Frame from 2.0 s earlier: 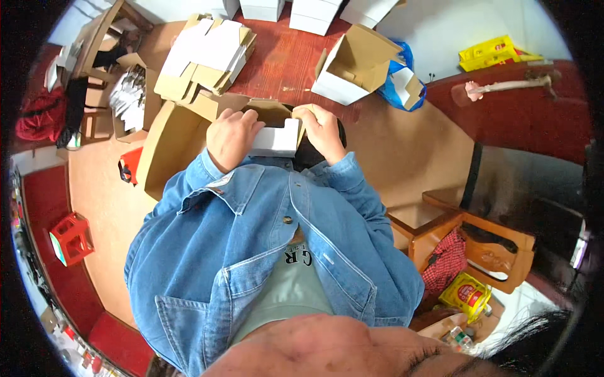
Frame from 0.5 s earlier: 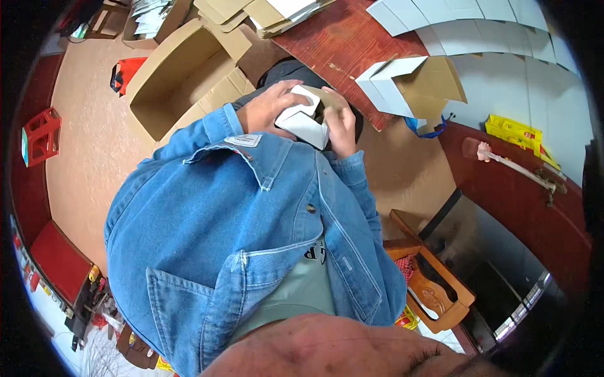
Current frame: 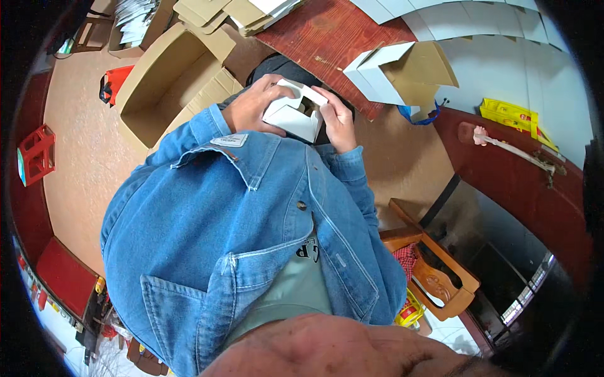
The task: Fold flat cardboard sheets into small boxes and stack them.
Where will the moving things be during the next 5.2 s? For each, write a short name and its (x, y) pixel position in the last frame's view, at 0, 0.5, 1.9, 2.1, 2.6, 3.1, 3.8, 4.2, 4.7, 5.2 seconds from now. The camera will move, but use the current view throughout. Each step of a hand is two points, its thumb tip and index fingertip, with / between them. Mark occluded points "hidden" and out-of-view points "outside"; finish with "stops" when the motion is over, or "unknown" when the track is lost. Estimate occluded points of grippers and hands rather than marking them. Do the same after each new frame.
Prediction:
small white cardboard box: (295, 110) (293, 110) (311, 97) (310, 97) (320, 85) (293, 99) (315, 93) (455, 94) (431, 72) (431, 81)
left hand: (280, 134)/(296, 97) (280, 132)/(294, 96) (276, 131)/(282, 70) (274, 128)/(279, 65) (269, 121)/(269, 62) (284, 76)/(285, 73) (287, 43)/(292, 54) (395, 63)/(382, 50) (388, 49)/(378, 48) (369, 55)/(359, 48)
right hand: (326, 102)/(315, 91) (310, 118)/(311, 98) (338, 108)/(342, 92) (339, 105)/(334, 93) (372, 93)/(347, 72) (325, 96)/(307, 98) (321, 136)/(317, 130) (438, 122)/(440, 122) (412, 90)/(416, 90) (418, 106)/(431, 97)

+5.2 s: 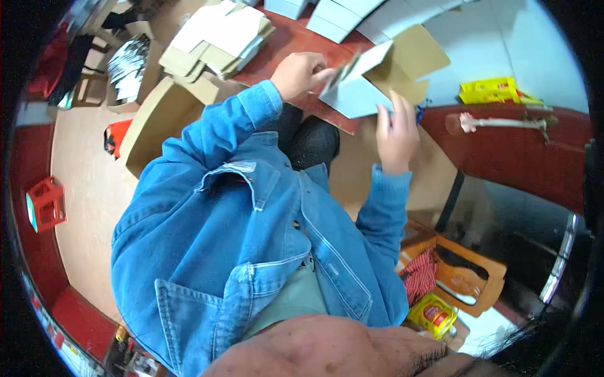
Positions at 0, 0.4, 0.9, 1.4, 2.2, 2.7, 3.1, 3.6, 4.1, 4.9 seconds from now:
small white cardboard box: (215, 33) (224, 28) (216, 25) (242, 96) (237, 109) (262, 107) (254, 121) (258, 126) (266, 137) (265, 135)
left hand: (332, 73)/(323, 70) (206, 40)/(182, 26) (175, 39)/(176, 31) (238, 93)/(242, 78) (266, 129)/(271, 95) (267, 131)/(259, 119) (259, 121)/(254, 93) (264, 133)/(262, 99) (264, 164)/(273, 126) (264, 156)/(263, 112)
right hand: (385, 104)/(393, 92) (331, 161)/(331, 157) (324, 162)/(324, 157) (351, 120)/(350, 105) (303, 119)/(300, 113) (319, 104)/(312, 104) (299, 114)/(298, 108) (288, 124)/(295, 107) (283, 129)/(287, 110) (273, 137)/(281, 117)

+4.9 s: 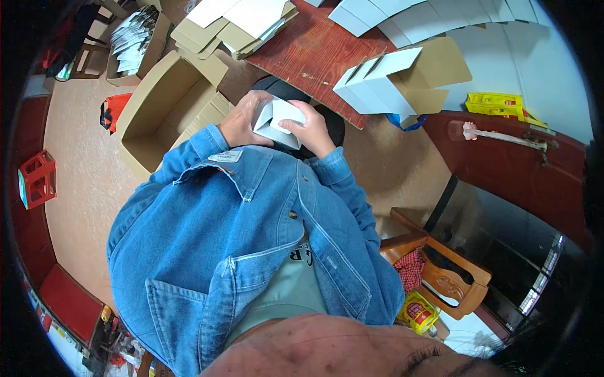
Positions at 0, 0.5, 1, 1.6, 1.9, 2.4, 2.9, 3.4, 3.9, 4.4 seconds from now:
small white cardboard box: (279, 123) (277, 119) (305, 105) (294, 103) (291, 98) (407, 137) (460, 90) (442, 77) (435, 71) (438, 76)
left hand: (269, 142)/(274, 97) (271, 142)/(271, 94) (271, 137)/(266, 76) (277, 84)/(272, 74) (265, 66)/(258, 61) (279, 47)/(286, 45) (395, 76)/(413, 65) (399, 61)/(399, 53) (395, 65)/(394, 59) (254, 32)/(239, 8)
right hand: (281, 124)/(290, 104) (281, 147)/(293, 99) (348, 104)/(327, 101) (333, 108)/(318, 111) (299, 144)/(301, 126) (387, 157)/(402, 139) (445, 103)/(446, 99) (421, 93)/(428, 92) (412, 87)/(420, 93) (357, 145)/(360, 138)

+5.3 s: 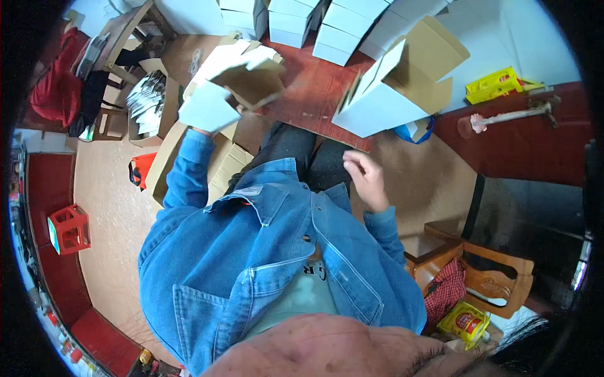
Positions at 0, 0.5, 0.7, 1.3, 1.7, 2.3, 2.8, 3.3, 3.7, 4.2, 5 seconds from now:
small white cardboard box: (231, 87) (297, 141) (296, 136) (300, 135) (299, 141) (288, 145) (294, 152) stops
left hand: (233, 104)/(230, 97) (245, 112)/(248, 112) (259, 123)/(254, 106) (311, 164)/(309, 115) (289, 151)/(289, 135) (276, 148)/(275, 122) (290, 164)/(289, 120) (284, 179)/(290, 143) (282, 180)/(278, 140) (286, 179)/(280, 137) (278, 169)/(283, 133)
right hand: (346, 165)/(347, 156) (326, 145)/(323, 140) (323, 140)/(322, 137) (315, 140)/(314, 141) (328, 133)/(329, 125) (316, 140)/(319, 124) (302, 150)/(307, 134) (297, 152)/(300, 135) (298, 156)/(300, 137) (295, 166)/(298, 136) (328, 135)/(314, 139)

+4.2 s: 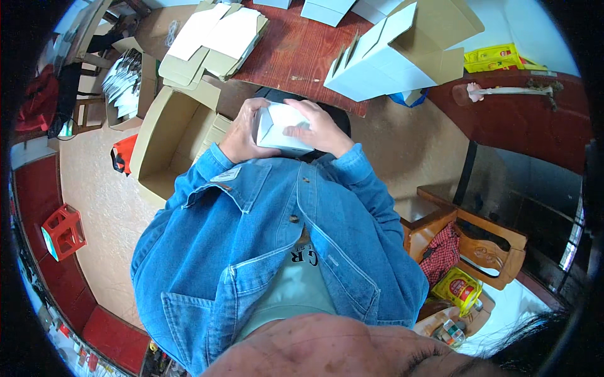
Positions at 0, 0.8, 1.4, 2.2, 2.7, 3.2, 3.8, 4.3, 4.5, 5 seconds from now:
small white cardboard box: (284, 126) (285, 123) (260, 99) (486, 55) (454, 31) (443, 29) (444, 35) stops
small white cardboard box: (214, 37) (214, 37) (214, 37) (214, 37) (214, 37) (214, 37) (214, 37) (212, 36) (212, 31) (254, 99)
left hand: (278, 149)/(269, 105) (268, 140)/(272, 101) (228, 82)/(234, 82) (300, 55)/(299, 53) (396, 23)/(381, 22) (395, 26)/(379, 28) (277, 70)/(271, 63) (195, 56)/(178, 47) (172, 52)/(174, 45) (252, 94)/(254, 76)
right hand: (287, 136)/(289, 102) (321, 100)/(306, 104) (318, 125)/(320, 119) (477, 108)/(478, 99) (461, 71)/(460, 64) (449, 64)/(450, 60) (391, 129)/(391, 122) (338, 147)/(336, 142) (336, 149)/(334, 143) (343, 118)/(345, 101)

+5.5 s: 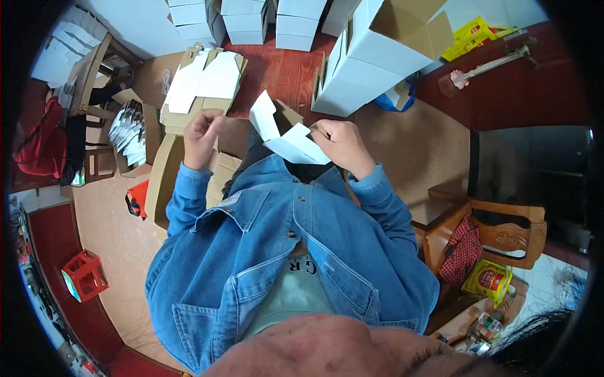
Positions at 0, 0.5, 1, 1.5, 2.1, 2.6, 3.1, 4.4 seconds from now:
small white cardboard box: (288, 132) (282, 138) (270, 155) (269, 156) (273, 156) (271, 157) (273, 157) (280, 140)
left hand: (221, 119)/(221, 112) (274, 153)/(266, 147) (259, 153)/(253, 139) (264, 157)/(261, 137) (275, 184)/(273, 148) (281, 184)/(270, 150) (282, 182)/(267, 141) (270, 178)/(261, 129)
right hand: (314, 132)/(317, 134) (315, 117)/(312, 122) (297, 131)/(296, 128) (295, 136)/(291, 129) (290, 141)/(290, 129) (288, 148)/(285, 137) (286, 159)/(285, 138) (321, 117)/(307, 120)

